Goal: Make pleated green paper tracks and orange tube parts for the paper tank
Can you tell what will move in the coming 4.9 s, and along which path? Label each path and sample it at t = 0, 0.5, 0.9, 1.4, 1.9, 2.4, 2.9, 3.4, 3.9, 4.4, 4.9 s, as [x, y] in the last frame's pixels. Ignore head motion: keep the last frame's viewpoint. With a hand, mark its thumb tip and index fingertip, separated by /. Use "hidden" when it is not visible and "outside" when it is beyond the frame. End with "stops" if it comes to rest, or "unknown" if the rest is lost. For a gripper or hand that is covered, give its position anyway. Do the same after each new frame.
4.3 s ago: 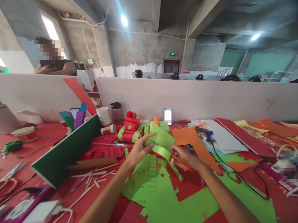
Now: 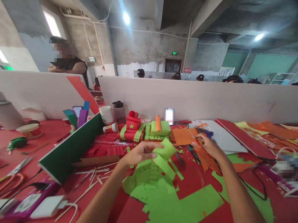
red and yellow handled scissors: [199, 142] [196, 145] [200, 149] stops
green paper sheet: [167, 149] [178, 172] [182, 174] [192, 178] stops
green paper strip: [164, 167] [166, 180] [169, 177] [174, 169] [171, 169] [167, 167] stops
left hand: [159, 156]/[164, 150] [164, 160]/[169, 158] [165, 159]/[169, 153] [167, 159]/[163, 154] [166, 152]/[162, 153] [164, 150]/[164, 151] [167, 152]/[166, 153] [167, 149]/[165, 150] [166, 149]/[166, 151] [167, 150]/[166, 153] [163, 150]/[162, 153]
right hand: [194, 144]/[196, 141] [191, 146]/[191, 143] [177, 157]/[171, 150] [173, 157]/[169, 150] [166, 153]/[165, 153] [165, 152]/[165, 150] [166, 150]/[165, 149] [169, 146]/[167, 147] [168, 147]/[166, 148] [167, 149]/[165, 151] [165, 150]/[165, 151]

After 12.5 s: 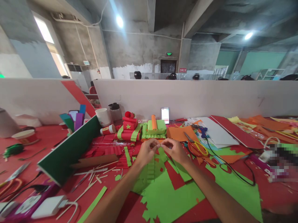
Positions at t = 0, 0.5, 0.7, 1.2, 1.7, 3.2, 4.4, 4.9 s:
left hand: [161, 146]/[160, 147] [161, 146]/[161, 148] [161, 146]/[161, 149] [164, 142]/[164, 142] [165, 142]/[162, 143] [164, 144]/[163, 145] stops

